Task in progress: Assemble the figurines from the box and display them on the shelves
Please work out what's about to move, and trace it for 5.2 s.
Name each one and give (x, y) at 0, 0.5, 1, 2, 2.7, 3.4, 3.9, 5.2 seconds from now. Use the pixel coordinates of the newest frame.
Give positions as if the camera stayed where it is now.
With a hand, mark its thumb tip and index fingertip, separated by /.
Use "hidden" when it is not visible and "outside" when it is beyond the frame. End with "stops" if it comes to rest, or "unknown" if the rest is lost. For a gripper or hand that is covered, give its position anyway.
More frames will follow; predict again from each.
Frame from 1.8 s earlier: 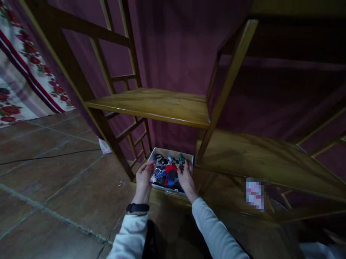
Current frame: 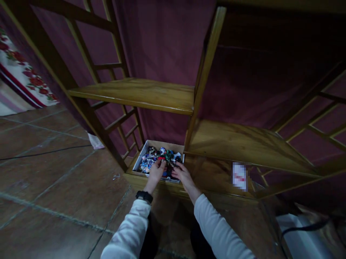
green figurine with brown base: (169, 160) (167, 159) (167, 160) (167, 161) (169, 163) (170, 166) (169, 161) (185, 198)
left hand: (167, 162)/(165, 160) (165, 162)/(164, 160) (167, 165)/(164, 166) (164, 169)/(164, 163) (163, 168)/(164, 164) (163, 170)/(163, 165) (166, 167)/(161, 164) (185, 221)/(176, 208)
right hand: (174, 167)/(175, 162) (179, 182)/(176, 175) (188, 183)/(183, 178) (157, 224)/(157, 213) (156, 238)/(153, 238) (176, 188)/(173, 190) (183, 178)/(182, 171) (194, 217)/(190, 208)

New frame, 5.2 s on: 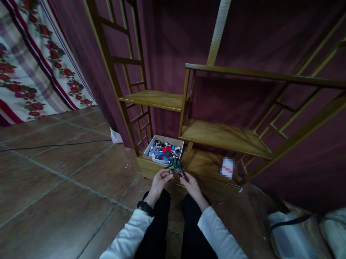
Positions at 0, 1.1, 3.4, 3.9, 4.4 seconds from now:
green figurine with brown base: (176, 166) (185, 175) (174, 168) stops
left hand: (174, 176)/(170, 172) (180, 188)/(178, 185) (172, 175)/(171, 176) (172, 176)/(171, 176) (174, 179)/(172, 178)

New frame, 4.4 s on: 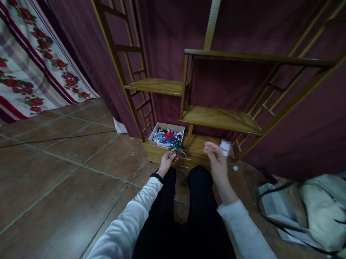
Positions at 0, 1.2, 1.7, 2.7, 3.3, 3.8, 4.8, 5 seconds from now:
green figurine with brown base: (178, 147) (184, 147) (183, 148) (188, 150) (184, 145) (186, 145) (183, 150) (181, 147)
left hand: (178, 154)/(176, 155) (181, 155)/(179, 153) (179, 153)/(180, 152) (185, 157)/(186, 155) (181, 153)/(181, 152) (182, 153)/(181, 153) (181, 155)/(182, 152) (180, 152)/(177, 151)

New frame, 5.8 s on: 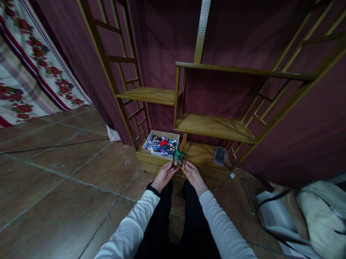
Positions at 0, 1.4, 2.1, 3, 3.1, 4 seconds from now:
right hand: (185, 166)/(186, 163) (183, 167)/(182, 164) (177, 173)/(175, 168) (186, 166)/(187, 162) stops

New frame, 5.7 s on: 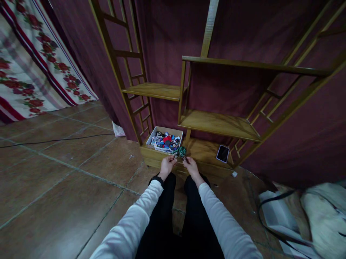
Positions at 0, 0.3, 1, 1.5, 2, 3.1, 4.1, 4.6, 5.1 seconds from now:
green figurine with brown base: (182, 153) (183, 154) (189, 157) (186, 154) (181, 153) (185, 153) (182, 153) (178, 150) (180, 150)
left hand: (178, 160)/(176, 159) (180, 162)/(177, 160) (187, 165)/(183, 164) (185, 162)/(181, 161) (179, 161)/(179, 160) (185, 161)/(180, 161) (181, 160)/(181, 161) stops
right hand: (184, 161)/(184, 158) (185, 163)/(185, 160) (191, 166)/(191, 163) (187, 161)/(188, 159) (186, 162)/(188, 159) (186, 160)/(186, 157) (190, 158)/(190, 156) stops

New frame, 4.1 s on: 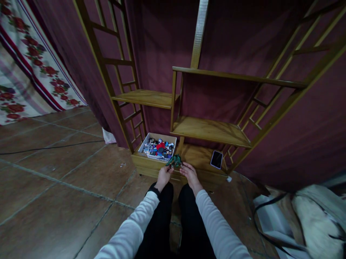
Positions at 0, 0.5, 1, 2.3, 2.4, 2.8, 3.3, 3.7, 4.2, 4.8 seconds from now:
right hand: (184, 167)/(184, 164) (184, 167)/(182, 165) (182, 167)/(182, 163) (178, 173)/(178, 173) (177, 175)/(177, 174) (177, 177)/(175, 176) (178, 171)/(177, 170) (179, 169)/(178, 170) (180, 170)/(181, 165) (179, 171)/(180, 166)

